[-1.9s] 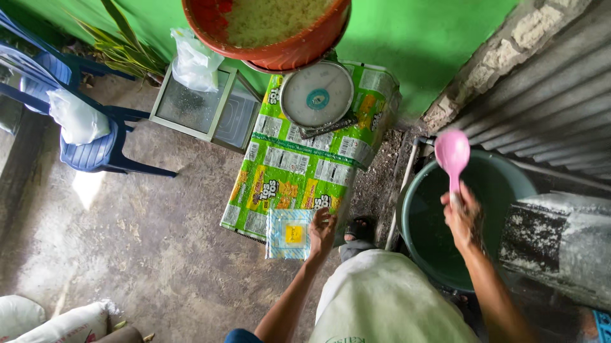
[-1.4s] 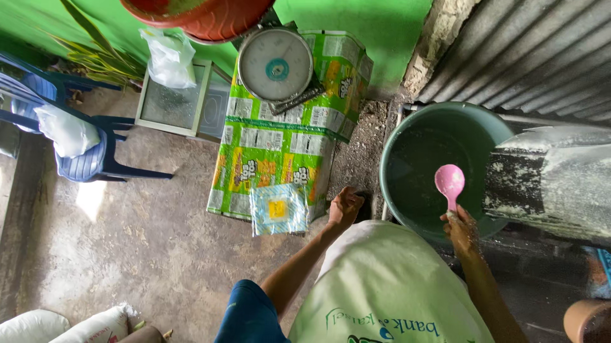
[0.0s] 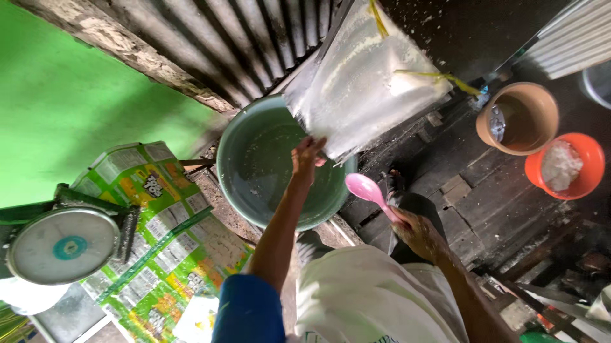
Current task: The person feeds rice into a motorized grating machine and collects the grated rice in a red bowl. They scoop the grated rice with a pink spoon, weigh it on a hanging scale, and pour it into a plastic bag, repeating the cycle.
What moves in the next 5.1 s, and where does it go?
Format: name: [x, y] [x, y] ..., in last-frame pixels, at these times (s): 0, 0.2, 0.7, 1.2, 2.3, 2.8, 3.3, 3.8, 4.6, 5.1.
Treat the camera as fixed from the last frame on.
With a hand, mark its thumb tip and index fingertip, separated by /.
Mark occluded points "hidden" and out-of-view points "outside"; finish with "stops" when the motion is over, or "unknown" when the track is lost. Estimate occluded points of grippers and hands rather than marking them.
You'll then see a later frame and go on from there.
pink plastic spoon: [371, 193] [354, 174] [329, 100] [310, 148] hidden [335, 116] [383, 201] [536, 163] outside outside
translucent plastic sheet: [368, 81] [357, 96] [355, 91] [367, 98] [379, 109] [379, 107] [343, 101] [277, 115] [277, 115] hidden
left hand: [326, 135]/[323, 138] [305, 155]/[297, 156] [304, 157]/[277, 132] [306, 157]/[281, 133] [310, 162]/[290, 139] [309, 162]/[291, 141] [307, 161]/[295, 142] [294, 162]/[272, 156] [400, 42]/[346, 46] [363, 57]/[329, 71]
right hand: [394, 225]/[393, 207] [372, 201]/[368, 198] [337, 156]/[342, 162] [322, 181]/[320, 175] [317, 159]/[315, 161] [314, 136]/[320, 128] [386, 233]/[386, 225] [546, 206]/[551, 195] outside outside

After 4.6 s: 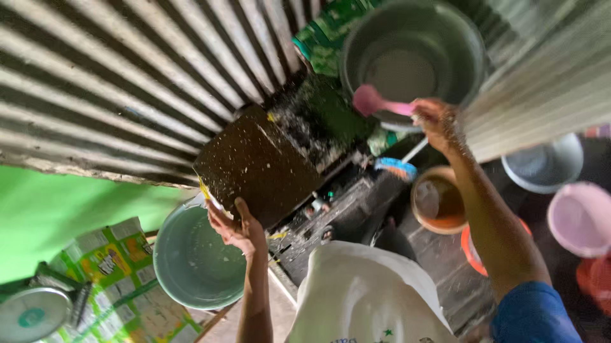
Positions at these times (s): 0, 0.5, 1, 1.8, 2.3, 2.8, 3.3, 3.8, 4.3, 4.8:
pink plastic spoon: [377, 103] [343, 97] hidden hidden hidden hidden hidden hidden hidden [391, 57]
left hand: [239, 196]/[204, 198] [226, 198]/[205, 206] [224, 196]/[204, 208] [224, 195]/[203, 209] [225, 195]/[203, 209] [225, 196]/[202, 209] [225, 195]/[202, 209] [225, 195]/[202, 209] [222, 194]/[201, 208] [224, 186]/[201, 195]
right hand: [417, 116]/[416, 103] [349, 94]/[344, 94] [329, 97]/[338, 102] [343, 104]/[340, 105] [321, 128]/[318, 131] [344, 111]/[347, 114] [329, 114]/[332, 126] [323, 122]/[322, 129] [337, 116]/[330, 117] [432, 81]/[431, 81]

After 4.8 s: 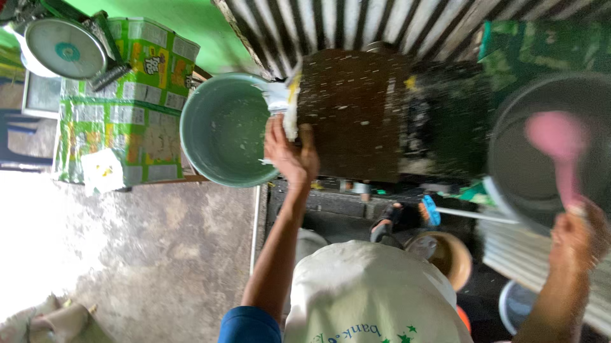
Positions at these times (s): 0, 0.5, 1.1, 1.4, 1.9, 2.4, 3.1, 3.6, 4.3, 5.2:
pink plastic spoon: [561, 148] [510, 224] [473, 274] [376, 242] [263, 205] [325, 151] [332, 147] [344, 151] [281, 167] [290, 158]
translucent plastic sheet: [290, 110] [290, 110] [290, 110] [290, 110] [263, 134] [241, 132] [257, 139] [275, 145] [293, 158] [305, 165]
left hand: [308, 121]/[281, 108] [277, 148]/[273, 142] [287, 131]/[285, 133] [296, 128]/[305, 134] [262, 144]/[260, 142] [236, 147]/[233, 145] [230, 146]/[225, 144] stops
right hand: [569, 207]/[569, 206] [478, 248]/[484, 249] [465, 279]/[465, 274] [382, 302]/[385, 303] [243, 234]/[246, 231] [292, 155]/[303, 156] [293, 154]/[305, 155] [306, 160]/[317, 159] [252, 168]/[260, 168] [263, 162]/[258, 163]

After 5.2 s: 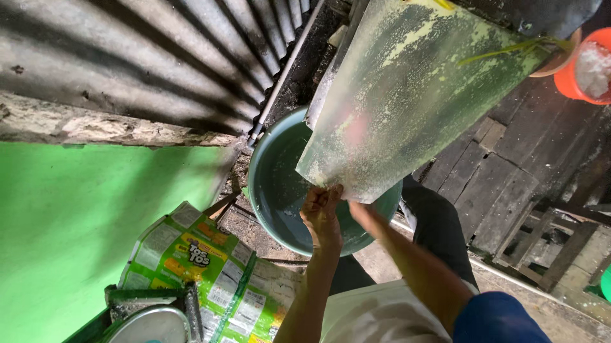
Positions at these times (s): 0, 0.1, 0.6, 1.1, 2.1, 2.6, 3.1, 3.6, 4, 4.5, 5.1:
pink plastic spoon: [355, 136] [377, 88] [334, 160] [337, 176] [368, 198] [316, 213] [322, 187] [335, 187] [341, 167] [372, 136] [365, 147]
translucent plastic sheet: [411, 93] [413, 95] [407, 98] [414, 82] [411, 71] stops
grey-green plastic basin: [324, 182] [324, 182] [324, 182] [324, 182] [300, 194] [306, 194] [319, 205] [315, 203] [325, 180] stops
left hand: [336, 188]/[330, 194] [337, 190]/[331, 195] [333, 186]/[328, 190] [310, 183]/[306, 180] [252, 221]/[239, 205] [265, 232]/[245, 216] [285, 251]/[266, 236] [285, 247]/[264, 236] [282, 225]/[268, 210] [280, 222]/[258, 209] [283, 223]/[263, 210]
right hand: [347, 170]/[344, 178] [359, 129]/[354, 137] [338, 178]/[333, 186] [345, 208]/[341, 210] [399, 237]/[400, 228] [349, 229]/[348, 226] [341, 206]/[343, 208] [342, 202]/[338, 198] [351, 196]/[346, 194] [354, 153]/[353, 155] [348, 175]/[342, 182]

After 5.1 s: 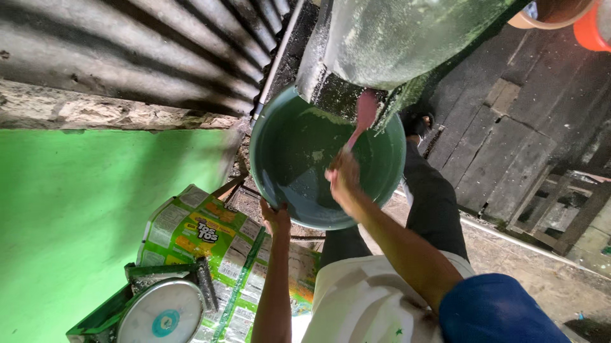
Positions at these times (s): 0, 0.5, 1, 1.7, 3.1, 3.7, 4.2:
pink plastic spoon: [364, 117] [325, 176] [334, 137] [324, 125] [135, 200] outside [290, 138]
grey-green plastic basin: [327, 154] [327, 152] [327, 154] [327, 148] [300, 147] stops
left hand: [285, 201]/[265, 189] [284, 201]/[269, 190] [287, 204]/[273, 192] [310, 209]/[298, 199] [255, 215]/[235, 213] [265, 227]/[253, 226] [280, 208]/[266, 205]
right hand: [347, 148]/[341, 155] [343, 191]/[342, 184] [354, 151]/[350, 138] [319, 133]/[320, 125] [202, 206]/[186, 184] outside [319, 150]/[316, 148]

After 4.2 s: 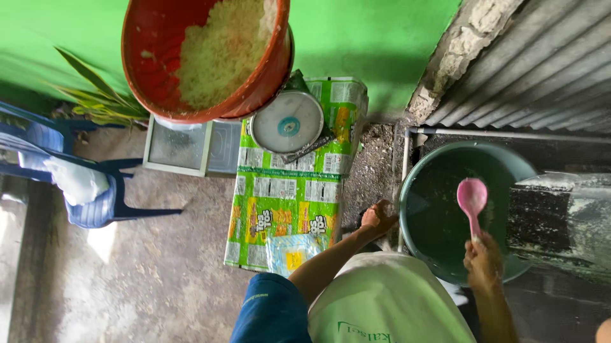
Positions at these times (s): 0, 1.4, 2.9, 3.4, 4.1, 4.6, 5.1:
pink plastic spoon: [473, 203] [494, 222] [485, 141] outside [476, 268] [473, 298] [479, 296]
grey-green plastic basin: [468, 213] [467, 228] [462, 230] stops
left hand: [404, 214]/[391, 197] [387, 218]/[392, 189] [401, 207]/[390, 183] [393, 207]/[383, 188] [427, 201]/[421, 173] outside outside
right hand: [475, 234]/[472, 229] [489, 225]/[490, 224] [505, 210]/[504, 186] [362, 57]/[346, 18] [469, 294]/[474, 288] [468, 300]/[471, 294] [474, 310]/[486, 302]

